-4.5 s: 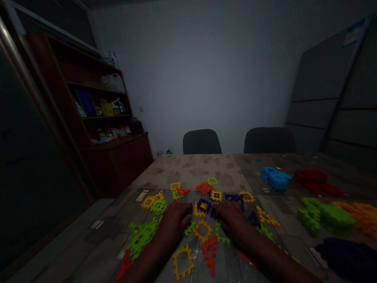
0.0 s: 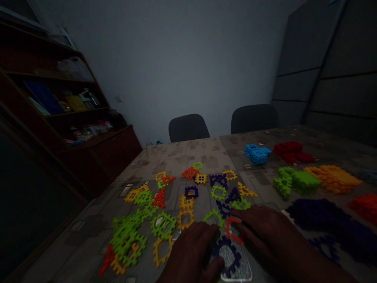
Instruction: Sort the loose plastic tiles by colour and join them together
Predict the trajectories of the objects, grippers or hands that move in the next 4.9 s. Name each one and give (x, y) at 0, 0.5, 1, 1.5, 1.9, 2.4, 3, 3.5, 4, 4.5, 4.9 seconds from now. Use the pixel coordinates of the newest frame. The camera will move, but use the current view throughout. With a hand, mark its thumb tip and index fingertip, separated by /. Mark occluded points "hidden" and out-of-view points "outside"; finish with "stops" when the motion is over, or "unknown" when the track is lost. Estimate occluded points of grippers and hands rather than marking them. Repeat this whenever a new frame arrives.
purple square frame tile: (191, 192) (191, 192) (191, 192) (191, 192) (191, 192) (191, 192) (193, 192) (217, 218) (222, 239) (227, 240) (233, 238)
left hand: (218, 265)/(221, 231) outside/(229, 231) (226, 278)/(234, 239) (229, 271)/(233, 237) (230, 257)/(232, 239) (230, 253)/(230, 242) (221, 268)/(223, 232) (199, 239)/(205, 240) (198, 220)/(204, 208) (199, 225)/(207, 216) (199, 225)/(208, 218)
right hand: (239, 225)/(227, 220) (239, 218)/(231, 217) (242, 212)/(238, 217) (225, 191)/(222, 192) (211, 182)/(211, 176) (194, 198)/(194, 191) (194, 197)/(196, 189) (232, 229)/(220, 211) (240, 261)/(224, 232) (248, 254)/(231, 229) (252, 254)/(236, 232)

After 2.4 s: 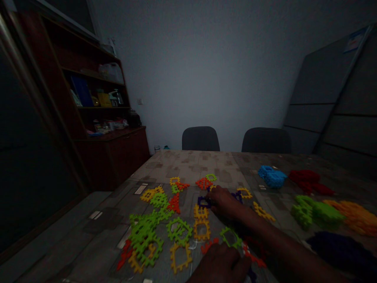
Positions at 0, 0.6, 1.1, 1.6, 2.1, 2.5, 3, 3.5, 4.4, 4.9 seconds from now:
purple square frame tile: (204, 201) (207, 203) (235, 234) (242, 257) (247, 259) (254, 258) (249, 272) (248, 274) (245, 261) (244, 260)
left hand: (246, 277)/(246, 264) outside/(240, 250) (216, 252)/(221, 255) (218, 231)/(223, 220) (219, 237)/(225, 230) (219, 238)/(226, 232) (219, 241)/(227, 237) (220, 243)/(227, 240) (227, 252)/(232, 237) (235, 260)/(239, 242)
right hand: (207, 209)/(207, 202) (208, 208)/(210, 200) (250, 250)/(238, 228) outside/(243, 250) (269, 279)/(250, 249) (274, 281)/(255, 253) outside/(245, 260) outside/(243, 256) outside/(251, 257) outside/(245, 256)

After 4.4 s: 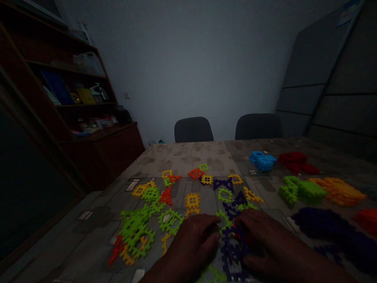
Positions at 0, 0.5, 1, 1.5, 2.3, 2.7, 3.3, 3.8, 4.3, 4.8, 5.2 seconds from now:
purple square frame tile: (233, 242) (231, 241) (229, 232) (229, 231) (228, 233) (228, 232) (228, 234) (229, 237) (234, 259) (231, 252) (231, 252)
left hand: (215, 236)/(222, 221) (223, 242)/(227, 226) (217, 240)/(222, 211) (222, 233)/(221, 210) (222, 227)/(219, 210) (225, 229)/(221, 213) (224, 236)/(224, 224) (218, 226)/(218, 213) (210, 218)/(214, 210) (209, 227)/(217, 222) (208, 229)/(217, 226)
right hand: (252, 259)/(239, 238) (249, 261)/(233, 238) (241, 233)/(239, 236) (237, 228)/(235, 231) (241, 231)/(231, 231) (240, 227)/(235, 233) (241, 230)/(232, 225) (245, 258)/(228, 223) outside/(225, 240) (233, 261)/(224, 243) (240, 224)/(232, 207)

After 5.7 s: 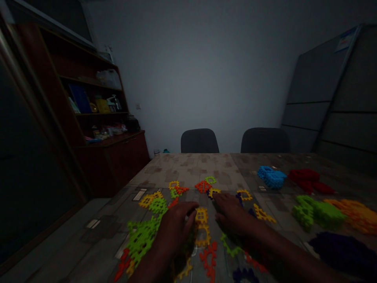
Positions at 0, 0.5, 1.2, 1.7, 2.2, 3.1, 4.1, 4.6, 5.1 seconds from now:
purple square frame tile: (244, 277) (244, 277) (244, 277) (244, 277) (244, 277) (244, 277) (244, 277) outside outside
purple ring tile: (245, 278) (245, 278) (245, 278) (245, 278) (245, 278) (245, 278) (245, 278) outside (243, 280)
solid purple tile: (211, 195) (211, 195) (211, 195) (211, 195) (212, 195) (211, 195) (218, 209) (217, 208) (220, 210)
yellow four-pane square tile: (214, 193) (206, 217) (208, 217) (208, 217) (208, 217) (208, 217) (208, 217) hidden hidden
left hand: (193, 211)/(200, 207) (193, 216)/(202, 213) (193, 217)/(200, 214) (186, 205)/(190, 204) (152, 190)/(149, 190) (148, 206)/(151, 202) (199, 227)/(205, 206) (213, 217)/(216, 199) (216, 219)/(219, 208)
right hand: (220, 219)/(210, 201) (223, 231)/(214, 227) (244, 209)/(240, 207) (241, 206)/(234, 208) (213, 202)/(210, 195) (212, 202)/(212, 196) (241, 227)/(226, 217) outside/(224, 260) outside/(228, 264)

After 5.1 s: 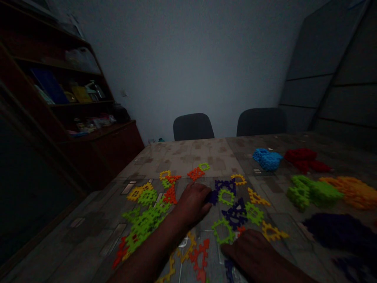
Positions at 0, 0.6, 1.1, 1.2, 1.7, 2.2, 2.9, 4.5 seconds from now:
purple square frame tile: (232, 270) (230, 266) (231, 265) (236, 262) (238, 262) (232, 266) hidden outside
purple ring tile: (232, 272) (230, 268) (231, 266) (236, 264) (238, 264) (233, 268) hidden outside
solid purple tile: (212, 197) (216, 196) (212, 206) (213, 206) (211, 202) (211, 202) (212, 197) (215, 196)
left hand: (209, 206)/(212, 195) (212, 199)/(210, 202) (205, 193)/(207, 188) (210, 198)/(208, 188) (213, 210)/(213, 193) (216, 212)/(214, 188) (215, 202)/(212, 180) (214, 201)/(216, 180)
right hand: (232, 274)/(220, 250) (229, 266)/(221, 255) (232, 263)/(219, 249) (235, 261)/(219, 238) (234, 257)/(221, 235) (231, 267)/(219, 246) (224, 256)/(221, 244) outside/(368, 180)

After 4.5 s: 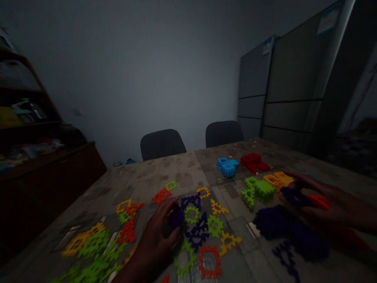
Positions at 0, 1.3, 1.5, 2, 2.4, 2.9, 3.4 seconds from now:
purple square frame tile: (296, 197) (298, 208) hidden hidden hidden hidden hidden
purple ring tile: (296, 199) (298, 210) hidden hidden hidden hidden hidden
solid purple tile: (177, 219) (180, 220) (180, 221) (181, 219) (180, 226) (183, 235) (188, 227)
yellow four-pane square tile: hidden hidden hidden hidden (196, 238) (200, 250) (187, 263)
left hand: (177, 225)/(178, 200) (178, 224)/(178, 203) (179, 224)/(180, 203) (182, 225)/(179, 200) (172, 231)/(182, 199) (173, 242)/(187, 204) (185, 232)/(183, 198)
right hand: (296, 201)/(285, 174) (295, 215)/(271, 189) (293, 207)/(276, 190) (286, 202)/(275, 193) (223, 244)/(212, 215) (205, 250)/(204, 271) (206, 268)/(196, 241)

